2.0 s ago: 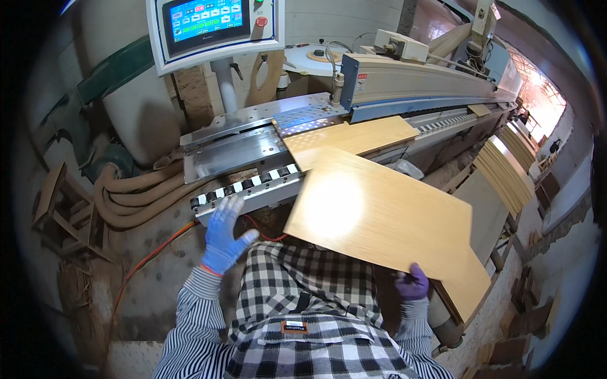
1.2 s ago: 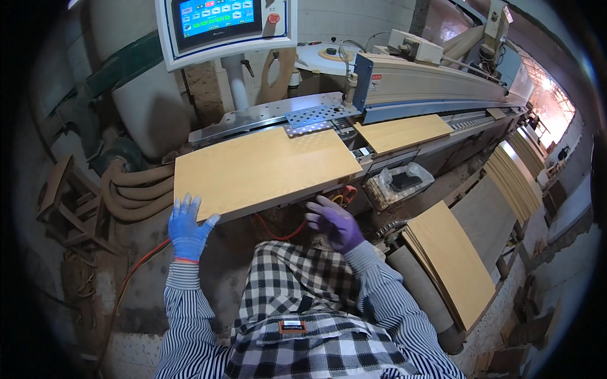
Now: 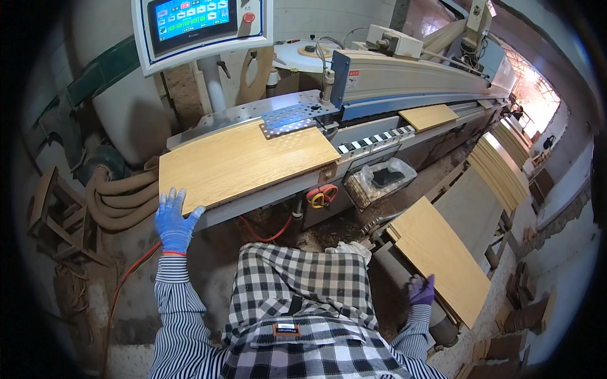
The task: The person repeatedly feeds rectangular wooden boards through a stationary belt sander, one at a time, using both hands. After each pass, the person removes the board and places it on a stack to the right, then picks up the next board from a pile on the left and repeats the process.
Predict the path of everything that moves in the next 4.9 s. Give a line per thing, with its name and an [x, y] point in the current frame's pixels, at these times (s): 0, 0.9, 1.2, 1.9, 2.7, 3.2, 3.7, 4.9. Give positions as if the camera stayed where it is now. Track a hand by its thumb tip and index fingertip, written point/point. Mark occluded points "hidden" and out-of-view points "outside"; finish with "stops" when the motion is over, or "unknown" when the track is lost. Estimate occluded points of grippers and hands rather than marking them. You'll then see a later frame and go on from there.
light wooden board: [247, 163] [242, 168] [243, 168] [257, 166] [464, 108] stops
light wooden board: [441, 258] [436, 261] [437, 261] [437, 261] [421, 247] [283, 197] [242, 171] [249, 164]
left hand: [201, 211]/[180, 193] [177, 220]/[164, 203] [176, 220]/[164, 202] [197, 211]/[178, 192] [230, 209]/[226, 189] [228, 259]/[205, 230] [198, 222]/[178, 204] [200, 212]/[182, 193]
right hand: [434, 274]/[421, 274] [431, 285]/[421, 287] [431, 284]/[421, 286] [445, 302]/[435, 297] [446, 294]/[442, 291] [332, 234]/[328, 226] [331, 214]/[325, 206] [430, 273]/[421, 275]

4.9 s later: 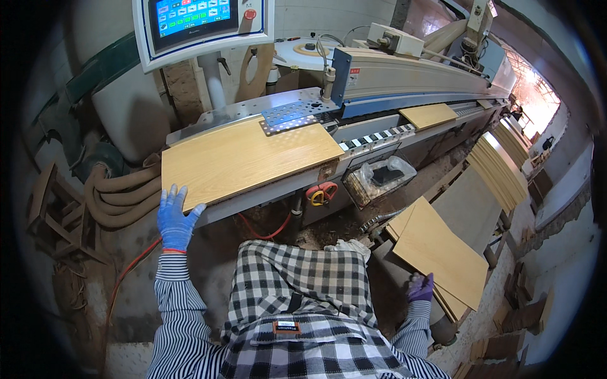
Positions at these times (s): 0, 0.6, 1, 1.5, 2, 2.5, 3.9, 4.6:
light wooden board: [250, 160] [245, 161] [242, 166] [257, 161] [270, 160] [463, 110] stops
light wooden board: [441, 254] [429, 261] [426, 259] [427, 260] [425, 258] [427, 260] [251, 161] [254, 160]
light wooden board: [450, 303] [450, 303] [450, 303] [450, 303] [450, 303] [450, 303] [450, 303] [439, 258]
left hand: [200, 208]/[182, 189] [197, 209]/[180, 190] [180, 215]/[168, 197] [179, 215]/[166, 196] [206, 204]/[188, 185] [233, 194]/[228, 173] [206, 210]/[186, 190] [205, 208]/[186, 188]
right hand: [429, 272]/[420, 274] [431, 283]/[418, 279] [437, 285]/[426, 284] [437, 286]/[425, 284] [442, 289]/[430, 284] [446, 297]/[439, 295] [354, 221]/[353, 211] [393, 247]/[395, 237]

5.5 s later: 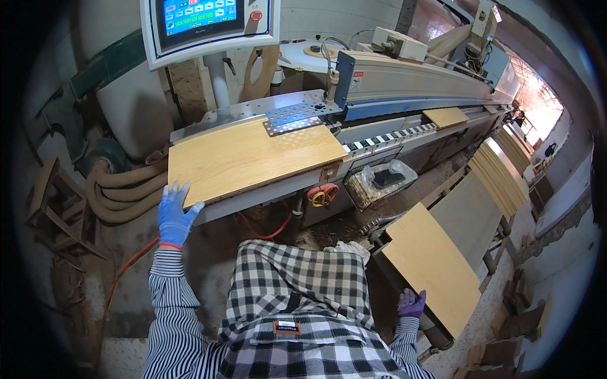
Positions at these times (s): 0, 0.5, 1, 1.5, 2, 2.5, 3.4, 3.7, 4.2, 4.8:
light wooden board: [256, 158] [255, 157] [263, 160] [283, 151] [406, 118] stops
light wooden board: [432, 275] [435, 269] [431, 268] [437, 270] [437, 266] [330, 204] [252, 159] stops
light wooden board: hidden hidden hidden hidden hidden [444, 274] [439, 261] [435, 259] [437, 260] [428, 265]
left hand: [201, 205]/[184, 186] [186, 209]/[176, 192] [185, 210]/[174, 190] [219, 198]/[205, 178] [235, 195]/[231, 174] [256, 258]/[238, 219] [202, 206]/[185, 187] [203, 207]/[186, 187] [201, 207]/[184, 187] [186, 212]/[171, 193]
right hand: [428, 292]/[416, 291] [436, 300]/[422, 297] [438, 303]/[424, 297] [442, 310]/[433, 305] [444, 312]/[438, 310] [373, 246]/[367, 238] [383, 233]/[385, 219] [387, 245]/[389, 233] [414, 278]/[406, 279] [424, 290]/[411, 287]

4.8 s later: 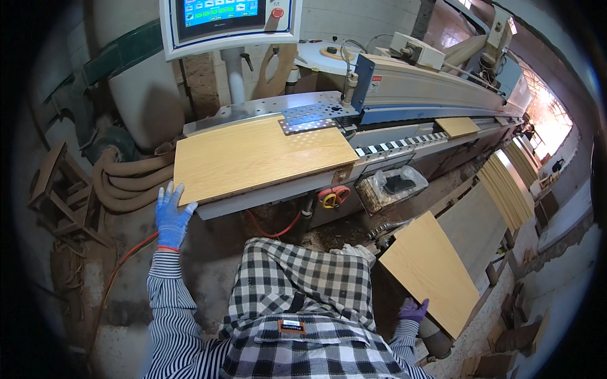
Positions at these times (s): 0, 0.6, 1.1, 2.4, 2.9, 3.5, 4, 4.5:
light wooden board: [265, 158] [266, 158] [273, 157] [493, 124] stops
light wooden board: [432, 272] [433, 273] [433, 273] [367, 219] [270, 180] [273, 161] [279, 155] [280, 158]
left hand: [194, 206]/[180, 186] [192, 206]/[180, 186] [197, 201]/[182, 180] [275, 252]/[260, 212] [204, 235]/[187, 213] [203, 202]/[188, 183] [207, 201]/[190, 181] [191, 200]/[181, 181]
right hand: [427, 297]/[414, 293] [435, 303]/[420, 300] [435, 305]/[421, 299] [411, 266]/[406, 260] [302, 196]/[291, 199] [320, 282]/[334, 273] [254, 333]/[252, 316] [243, 319]/[229, 294]

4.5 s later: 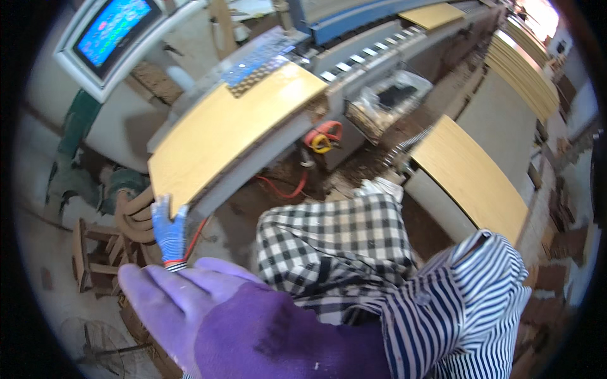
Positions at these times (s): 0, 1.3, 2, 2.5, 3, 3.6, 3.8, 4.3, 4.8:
light wooden board: [228, 133] [193, 143] [183, 145] [246, 103] outside stops
light wooden board: [471, 177] [476, 187] [467, 188] [470, 187] [404, 157] [222, 166] [216, 151] [228, 129] [233, 130]
light wooden board: hidden hidden hidden hidden [475, 198] [475, 198] [475, 198] [481, 185] [481, 189]
left hand: [185, 209]/[169, 197] [186, 211]/[168, 200] [196, 203]/[176, 193] [230, 172]/[213, 153] [259, 221]/[233, 186] [208, 241]/[181, 226] [201, 218]/[178, 205] [195, 199]/[177, 185] [193, 200]/[176, 185]
right hand: [222, 339]/[200, 318] [465, 216]/[455, 215] [483, 233]/[469, 227] [489, 234]/[481, 230] [457, 207]/[449, 205] [275, 166]/[269, 173] [317, 165]/[307, 154] [417, 166]/[412, 152] [414, 218]/[416, 213]

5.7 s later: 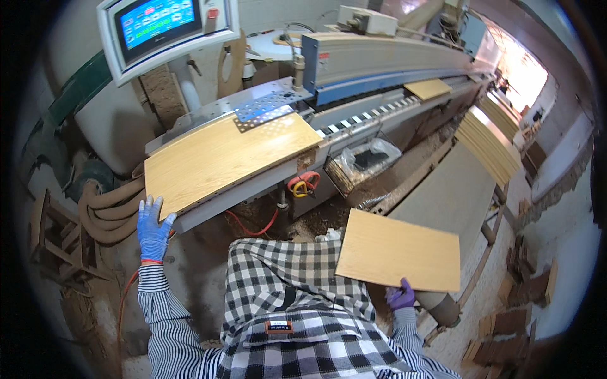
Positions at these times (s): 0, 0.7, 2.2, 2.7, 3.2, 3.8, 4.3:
light wooden board: [230, 160] [228, 162] [315, 124] stops
light wooden board: [400, 251] [389, 253] [319, 208] [221, 188] [240, 156] [226, 152] [227, 156]
left hand: [171, 217]/[158, 199] [167, 222]/[153, 203] [240, 260]/[214, 219] [184, 252]/[163, 232] [171, 215]/[159, 195] [150, 215]/[141, 195] [152, 218]/[141, 198]
right hand: [404, 279]/[395, 277] [414, 283]/[403, 279] [394, 233]/[381, 226] [272, 193]/[264, 188] [359, 254]/[364, 253] unknown

